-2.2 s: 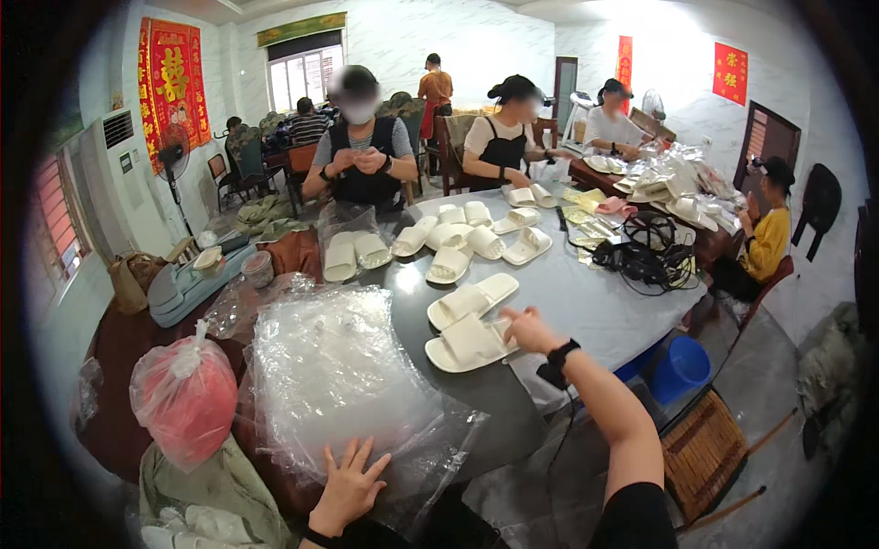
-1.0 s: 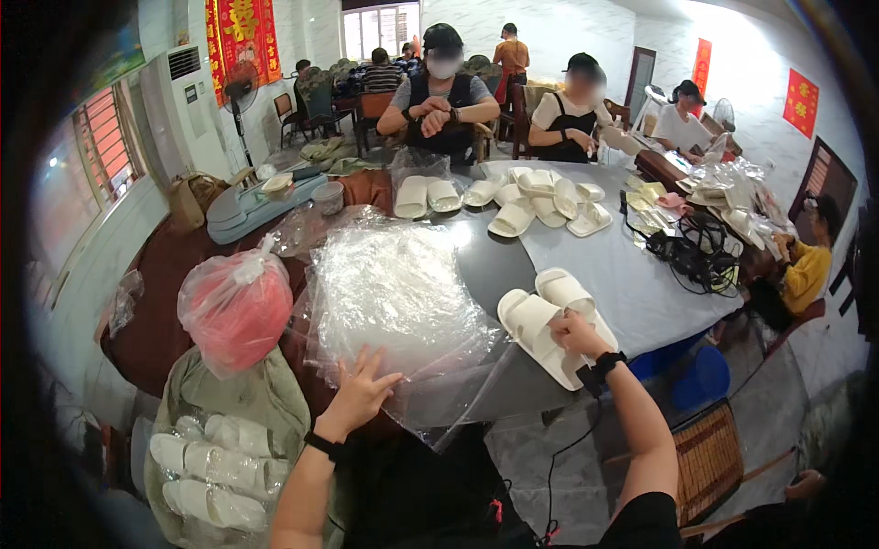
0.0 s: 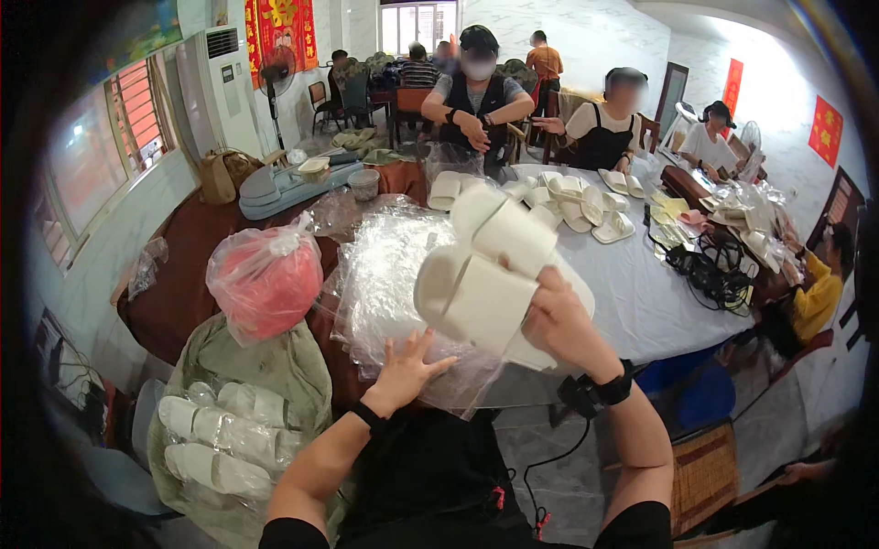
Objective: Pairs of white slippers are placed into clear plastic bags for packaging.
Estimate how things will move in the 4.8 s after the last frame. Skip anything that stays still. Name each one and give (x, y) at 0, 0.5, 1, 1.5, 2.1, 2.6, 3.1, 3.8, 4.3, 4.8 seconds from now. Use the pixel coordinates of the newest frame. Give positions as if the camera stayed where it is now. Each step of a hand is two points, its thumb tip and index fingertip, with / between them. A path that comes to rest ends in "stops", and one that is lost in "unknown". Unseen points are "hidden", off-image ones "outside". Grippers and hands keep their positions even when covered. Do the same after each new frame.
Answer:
pair of white slippers: (497, 277) (517, 383) (516, 381) (515, 375) (507, 376) (460, 350) (452, 316) (456, 312) stops
clear plastic bag: (405, 295) (405, 295) (421, 293) (420, 293) (428, 312) (439, 329) (444, 317) (460, 323) (454, 325) (459, 315)
left hand: (424, 369)/(453, 357) (416, 364)/(418, 336) (404, 365)/(400, 340) (392, 337)/(394, 333) (442, 378)/(449, 364) (452, 386)/(462, 379) (429, 381)/(437, 349) (386, 386)/(399, 354) (400, 374)/(401, 376) (419, 368)/(435, 336)
right hand: (531, 310)/(517, 301) (525, 395)/(526, 396) (524, 402)/(522, 400) (526, 399)/(520, 399) (499, 384)/(501, 384) (461, 359)/(459, 346) (462, 313)/(463, 307) (548, 374)/(537, 350) (521, 384)/(510, 370) (500, 345)/(513, 349)

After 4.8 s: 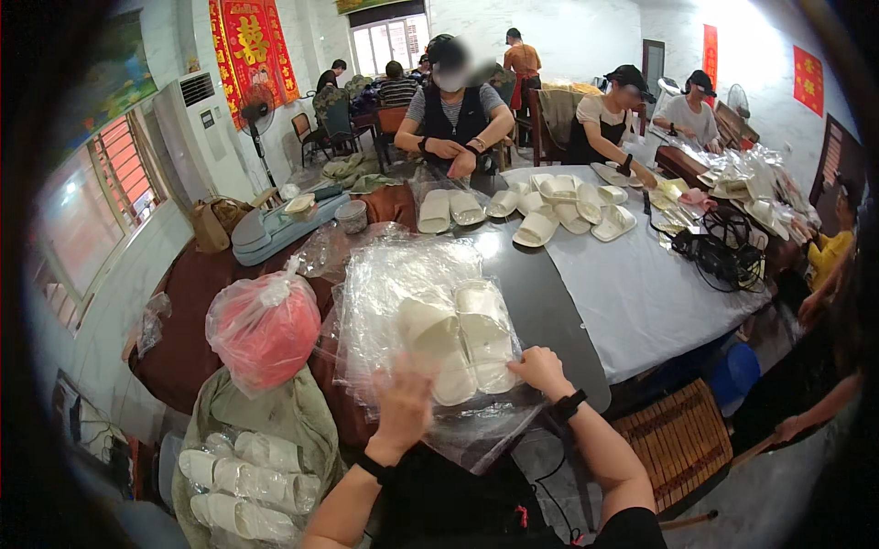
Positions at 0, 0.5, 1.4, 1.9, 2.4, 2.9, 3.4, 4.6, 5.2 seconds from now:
pair of white slippers: (457, 338) (444, 336) (175, 399) (237, 474) (224, 463) (228, 455) stops
clear plastic bag: (457, 343) (447, 342) (177, 400) (244, 477) (228, 466) (228, 458) stops
clear plastic bag: hidden (467, 415) (471, 373) (475, 378) (481, 358) (419, 318) (427, 321) stops
white slipper: hidden hidden hidden hidden hidden (569, 216) (569, 216) (569, 216) (529, 288)
left hand: (425, 400)/(436, 367) (454, 387)/(480, 360) (150, 428)/(137, 401) (298, 507)/(278, 476) (277, 467)/(241, 444) (328, 448)/(305, 400) (391, 388)/(377, 337) (404, 408)/(390, 376) (393, 404)/(388, 374)
right hand: (507, 363)/(522, 365) (528, 376)/(531, 348) (523, 383)/(519, 369) (526, 386)/(524, 371) (521, 365)/(524, 346) (438, 337)/(442, 314) (473, 348)/(473, 310) (534, 253)/(540, 235) (535, 296)/(547, 284)

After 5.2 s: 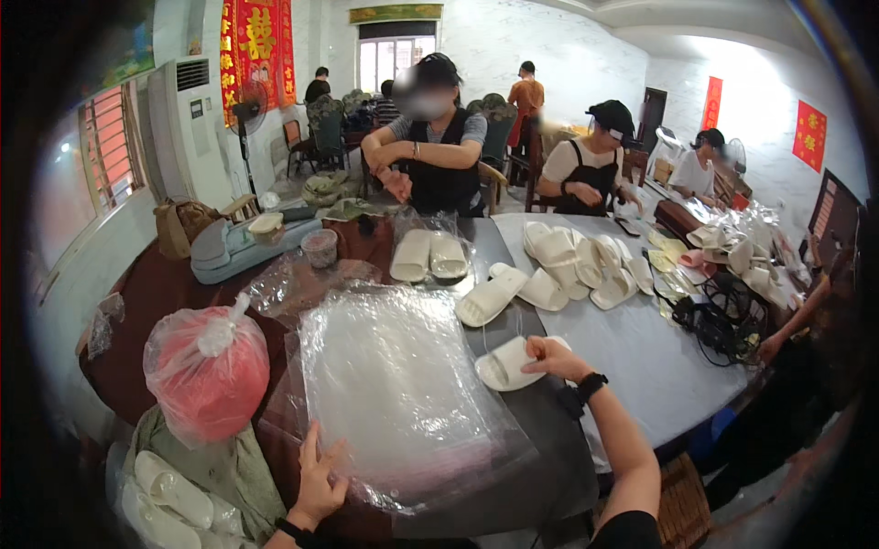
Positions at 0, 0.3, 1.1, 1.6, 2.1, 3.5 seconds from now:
white slipper: (519, 362) (545, 376) (542, 339) (435, 424) (433, 433) (433, 433)
white slipper: (490, 296) (490, 296) (500, 283) (387, 393) (385, 405) (385, 405)
left hand: (350, 478)/(346, 446) (345, 473)/(351, 448) (351, 462)/(353, 435) (352, 464)/(347, 413) (333, 481)/(328, 454) outside
right hand: (523, 370)/(538, 357) (553, 385)/(560, 373) (509, 297)/(527, 302) (419, 397)/(425, 368) outside outside

